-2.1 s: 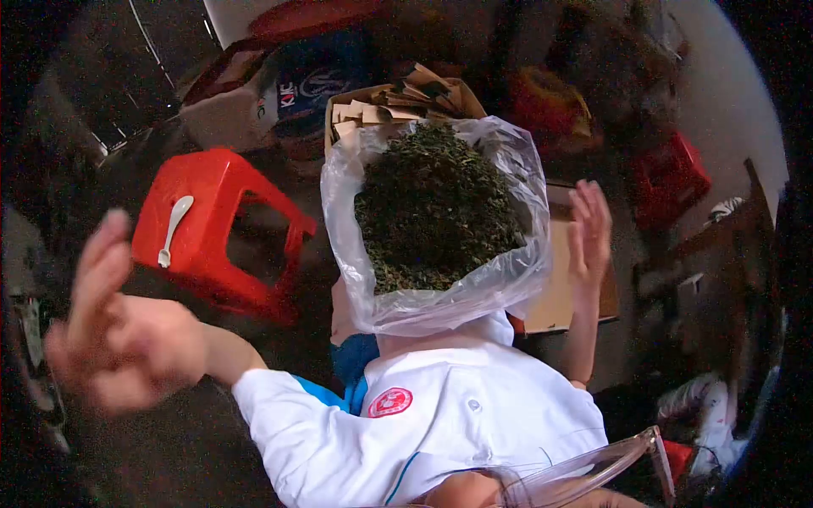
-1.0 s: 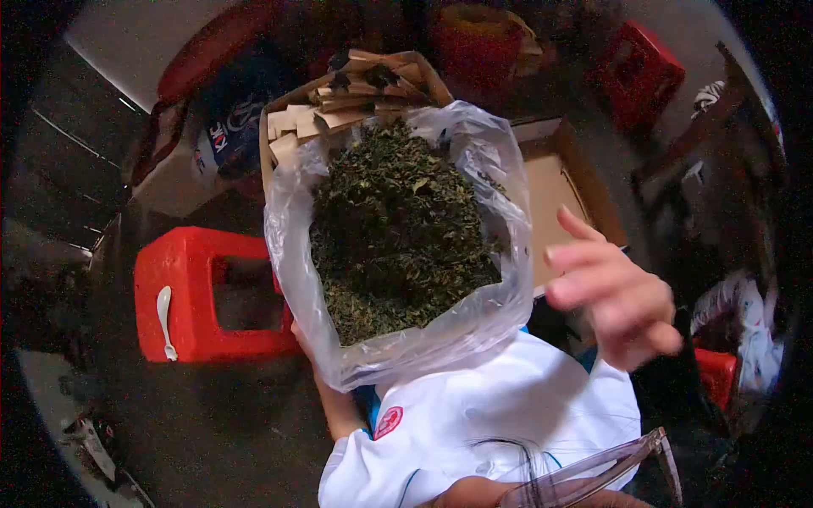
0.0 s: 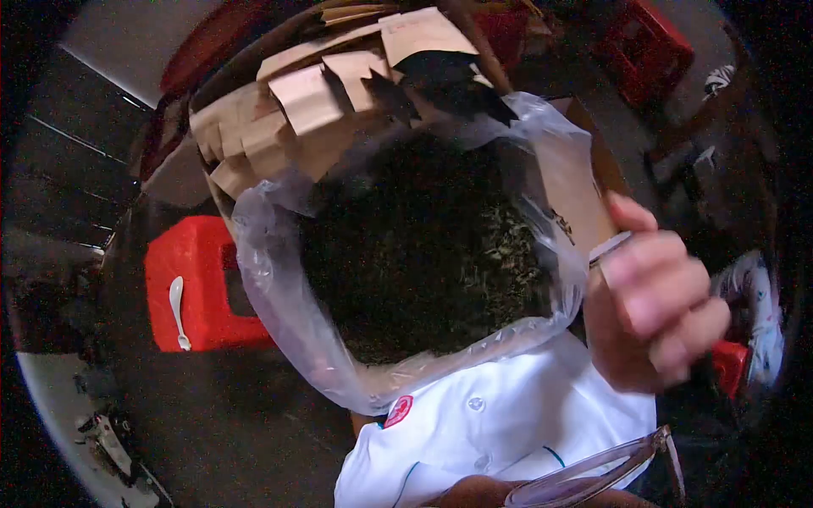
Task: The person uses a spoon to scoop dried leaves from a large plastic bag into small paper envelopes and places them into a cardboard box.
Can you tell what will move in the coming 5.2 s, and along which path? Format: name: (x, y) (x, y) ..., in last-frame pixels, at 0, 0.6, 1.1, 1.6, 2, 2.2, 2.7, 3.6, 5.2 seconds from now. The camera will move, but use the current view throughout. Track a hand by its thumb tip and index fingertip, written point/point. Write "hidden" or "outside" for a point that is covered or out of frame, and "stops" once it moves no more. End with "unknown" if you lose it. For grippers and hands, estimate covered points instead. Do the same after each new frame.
white plastic spoon: (178, 312) (178, 312) (178, 312) (178, 312) (178, 312) (178, 312) (178, 312) (178, 312) (167, 294)
right hand: (667, 377)/(651, 350) (520, 129)/(511, 118) (476, 169)/(473, 134) unknown

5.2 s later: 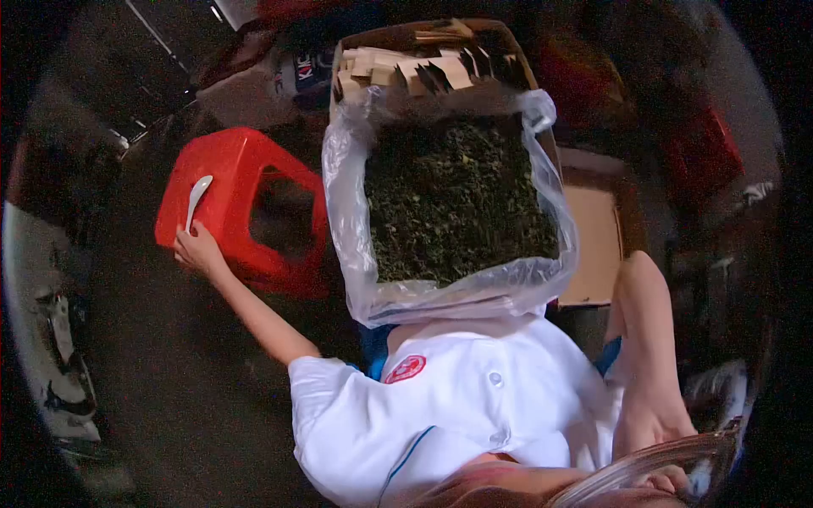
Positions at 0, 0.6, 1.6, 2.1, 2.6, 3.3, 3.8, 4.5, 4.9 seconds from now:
white plastic spoon: (193, 203) (202, 242) (257, 210) (393, 179) (436, 165) (434, 166) (394, 179) (413, 154) (391, 151)
small brown paper envelope: hidden hidden (531, 53) (581, 184) (510, 174) (509, 160) (476, 173) (496, 171) (489, 163)
left hand: (192, 221)/(182, 223) (215, 250)/(225, 240) (257, 231)/(265, 220) (341, 203)/(338, 192) (407, 178)/(398, 172) (404, 167)/(398, 183) (350, 173)/(343, 188) (381, 145)/(360, 159) (357, 152)/(358, 140)
right hand: outside (540, 413)/(591, 369) (529, 71)/(519, 35) (548, 213)/(587, 140) (502, 196)/(504, 147) (507, 181)/(512, 135) (473, 192)/(469, 146) (488, 195)/(488, 142) (483, 195)/(486, 134)

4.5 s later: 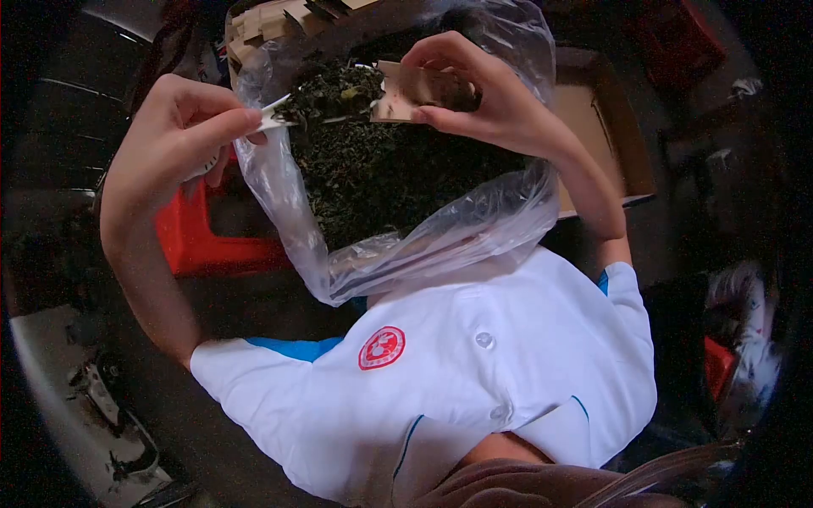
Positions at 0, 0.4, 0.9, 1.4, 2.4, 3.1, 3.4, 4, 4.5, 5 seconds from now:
white plastic spoon: (277, 117) (262, 121) (279, 111) (312, 107) (368, 109) (304, 101) (361, 120) (315, 107) (291, 90) (331, 77)
small brown paper envelope: (424, 93) (414, 85) (422, 90) (438, 95) (439, 109) (441, 82) (448, 74) (463, 43) (450, 76) (450, 76)
left hand: (260, 115)/(252, 137) (244, 131)/(248, 116) (227, 120)/(242, 113) (273, 110)/(285, 102) (340, 113)/(346, 110) (278, 109)/(281, 109) (349, 119)/(350, 123) (267, 104)/(294, 108) (222, 87)/(248, 90) (298, 131)/(312, 101)
right hand: (422, 124)/(403, 62) (420, 125)/(400, 53) (426, 129)/(408, 59) (440, 133)/(421, 58) (428, 163)/(408, 71) (441, 128)/(450, 47) (448, 118)/(463, 35) (463, 95)/(478, 16) (438, 107)/(437, 40) (432, 112)/(440, 43)

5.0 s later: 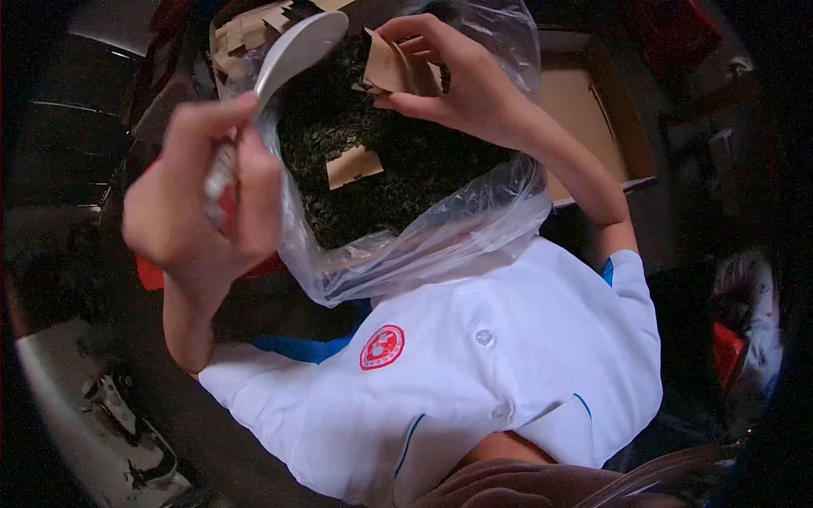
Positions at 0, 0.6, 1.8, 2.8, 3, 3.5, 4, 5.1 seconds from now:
white plastic spoon: (269, 81) (289, 129) (289, 129) (278, 123) (266, 112) (266, 89) (324, 54) (309, 145)
small brown paper envelope: (400, 67) (397, 41) (398, 44) (404, 43) (392, 62) (400, 77) (390, 67) (579, 20)
small brown paper envelope: (353, 166) (353, 166) (213, 17) hidden hidden hidden hidden hidden
left hand: (243, 129)/(250, 104) (223, 129)/(209, 127) (188, 32)/(188, 33) (237, 133)/(237, 138) (204, 130)/(215, 136) (195, 100)/(200, 114) (280, 148)/(266, 148) (255, 191)/(251, 196)
right hand: (387, 103)/(387, 37) (395, 78)/(407, 17) (400, 81)/(411, 23) (404, 78)/(414, 18) (396, 96)/(399, 25) (391, 112)/(378, 43) (386, 99)/(380, 31) (549, 9)/outside

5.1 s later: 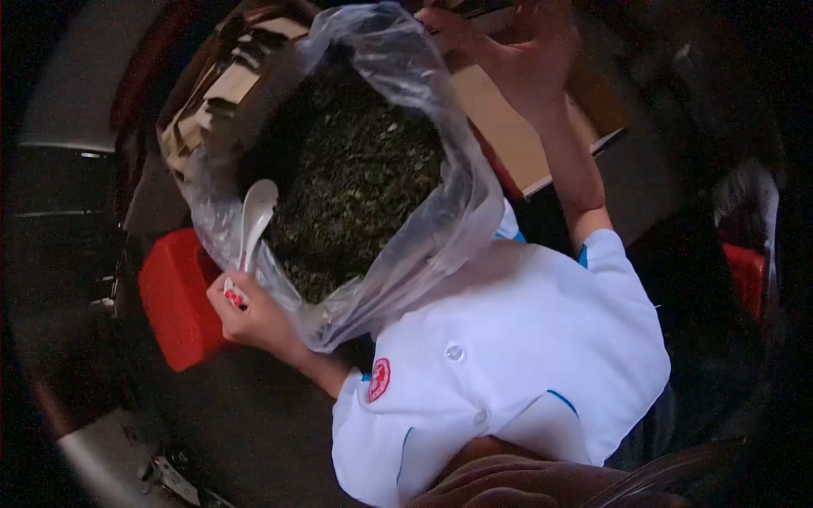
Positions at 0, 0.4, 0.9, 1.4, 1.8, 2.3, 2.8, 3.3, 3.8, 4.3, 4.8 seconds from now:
white plastic spoon: (252, 235) (242, 230) (245, 233) (238, 243) (235, 247) (210, 228) (256, 216) (210, 210) (176, 235) (148, 223) (88, 307)
small brown paper envelope: (464, 15) (441, 39) (437, 43) hidden hidden hidden hidden hidden hidden hidden hidden
small brown paper envelope: hidden hidden hidden hidden (271, 23) (229, 101) (261, 162) (270, 132) (289, 140) (286, 131) (278, 116)
left hand: (229, 272)/(228, 277) (219, 274)/(222, 279) (223, 274)/(225, 278) (226, 274)/(229, 279) (227, 274)/(229, 279) (225, 225)/(215, 232) (244, 193)/(245, 200) (180, 209)/(190, 219) (144, 218)/(156, 231) (123, 189)/(120, 196) (119, 241)/(102, 257)
right hand: (426, 17)/outside (439, 47)/(451, 23) (431, 56)/(440, 27) outside (286, 34)/(236, 18) (266, 97)/(171, 53) (310, 172)/(217, 130) (306, 153)/(242, 101) (300, 167)/(260, 121) (299, 155)/(264, 111) (286, 140)/(252, 81)

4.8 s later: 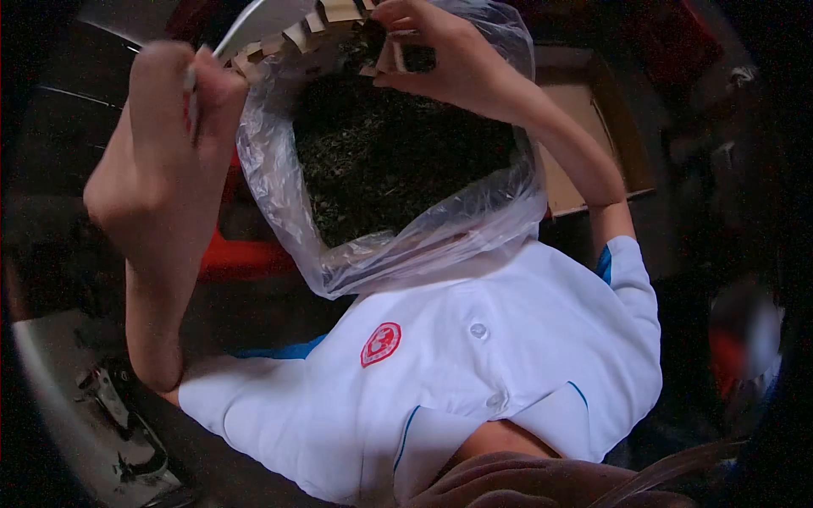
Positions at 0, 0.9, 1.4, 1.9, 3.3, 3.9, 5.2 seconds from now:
white plastic spoon: (231, 41) (222, 75) (225, 98) (229, 99) hidden (330, 120) (270, 93)
small brown paper envelope: (390, 51) (446, 3) (536, 51) (524, 58) hidden hidden hidden
small brown paper envelope: hidden hidden hidden hidden hidden (393, 52) (377, 58)
left hand: (226, 58)/(199, 61) (202, 114)/(184, 111) (195, 131)/(185, 134) (202, 131)/(190, 131) unknown
right hand: (386, 73)/(382, 14) (443, 1)/outside (529, 55)/(547, 38) (517, 65)/(535, 49) unknown

